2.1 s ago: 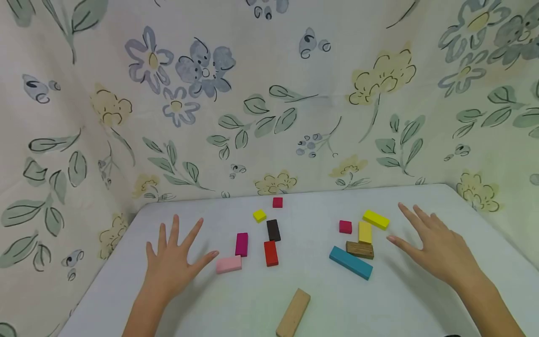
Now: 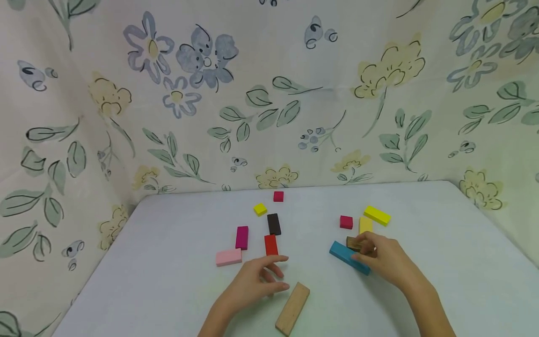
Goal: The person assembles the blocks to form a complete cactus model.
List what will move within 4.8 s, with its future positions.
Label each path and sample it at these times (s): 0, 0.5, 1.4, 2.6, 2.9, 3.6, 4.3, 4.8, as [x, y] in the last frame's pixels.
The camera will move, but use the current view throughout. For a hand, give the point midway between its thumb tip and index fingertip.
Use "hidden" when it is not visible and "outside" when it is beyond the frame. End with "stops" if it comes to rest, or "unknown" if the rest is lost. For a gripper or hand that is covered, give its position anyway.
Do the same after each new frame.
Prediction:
long light wooden block: [293, 309] [293, 309] [297, 309] [305, 308] [308, 305] stops
long blue block: [349, 258] [350, 260] [343, 263] [325, 256] [318, 254] [309, 253] [306, 256] [307, 258]
left hand: [289, 274] [289, 291] [296, 305] [301, 308] [304, 305] [306, 303] [303, 306] [304, 308]
right hand: [354, 251] [353, 256] [347, 258] [327, 253] [321, 251] [311, 251] [308, 255] [308, 256]

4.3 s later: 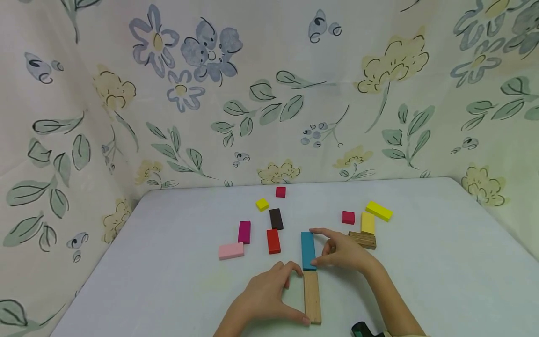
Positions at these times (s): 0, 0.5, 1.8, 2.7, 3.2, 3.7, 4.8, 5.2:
small crimson square block: [349, 217] [349, 217] [349, 217] [349, 217] [349, 217] [349, 217] [345, 222] [338, 226]
left hand: [306, 299] [306, 301] [307, 302] [312, 274] [314, 279] unknown
right hand: [310, 250] [310, 251] [309, 254] [313, 247] [324, 231] [337, 214] [347, 217] [342, 220]

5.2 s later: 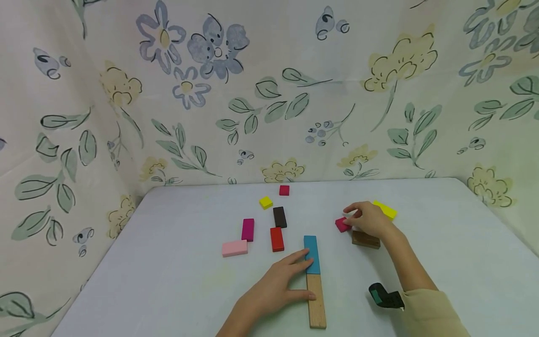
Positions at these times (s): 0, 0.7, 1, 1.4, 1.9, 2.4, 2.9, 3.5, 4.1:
small crimson square block: [343, 225] [336, 226] [333, 225] [326, 224] [318, 225] [314, 226] [310, 226] stops
right hand: [346, 220] [340, 226] [336, 225] [330, 225] [323, 225] [317, 226] [312, 227] [312, 231] [312, 232]

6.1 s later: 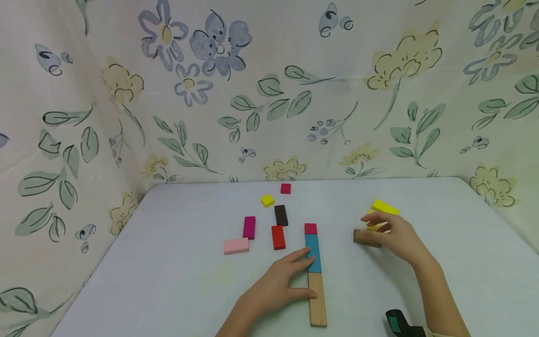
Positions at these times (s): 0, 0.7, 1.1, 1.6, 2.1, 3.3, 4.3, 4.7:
brown wood-grain block: [366, 238] [369, 239] [368, 237] [368, 238] [361, 234] [338, 236] [332, 240] [332, 240]
right hand: [362, 230] [370, 237] [368, 239] [367, 240] [361, 237] [336, 238] [328, 242] [328, 243]

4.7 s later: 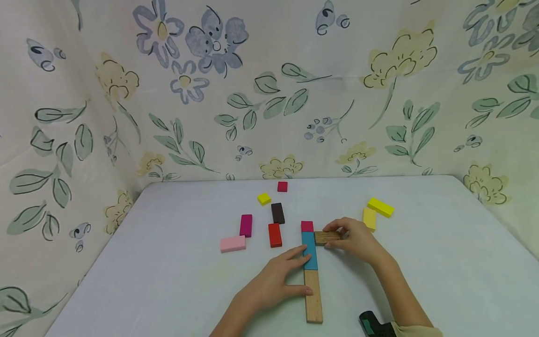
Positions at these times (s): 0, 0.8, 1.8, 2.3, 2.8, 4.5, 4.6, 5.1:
pale yellow block: [370, 219] [370, 219] [370, 219] [370, 219] [369, 219] [354, 217] [352, 218] [350, 218]
right hand: [325, 241] [327, 239] [352, 210] [364, 211] [373, 217] [356, 220] stops

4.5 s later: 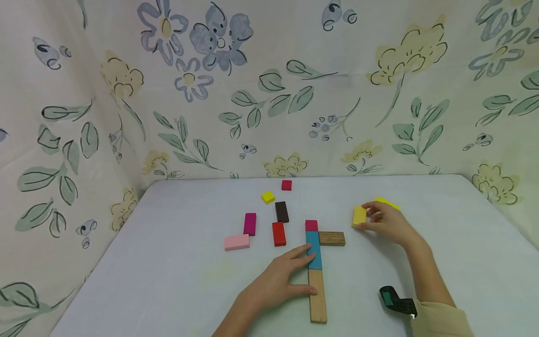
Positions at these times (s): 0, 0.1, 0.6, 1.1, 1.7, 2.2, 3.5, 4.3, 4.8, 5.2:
pale yellow block: [360, 217] [357, 217] [355, 217] [352, 218] [343, 218] [341, 220] stops
right hand: [361, 220] [359, 220] [359, 217] [356, 217] [346, 217] [344, 218] [343, 220] [345, 218] [357, 212] [373, 202]

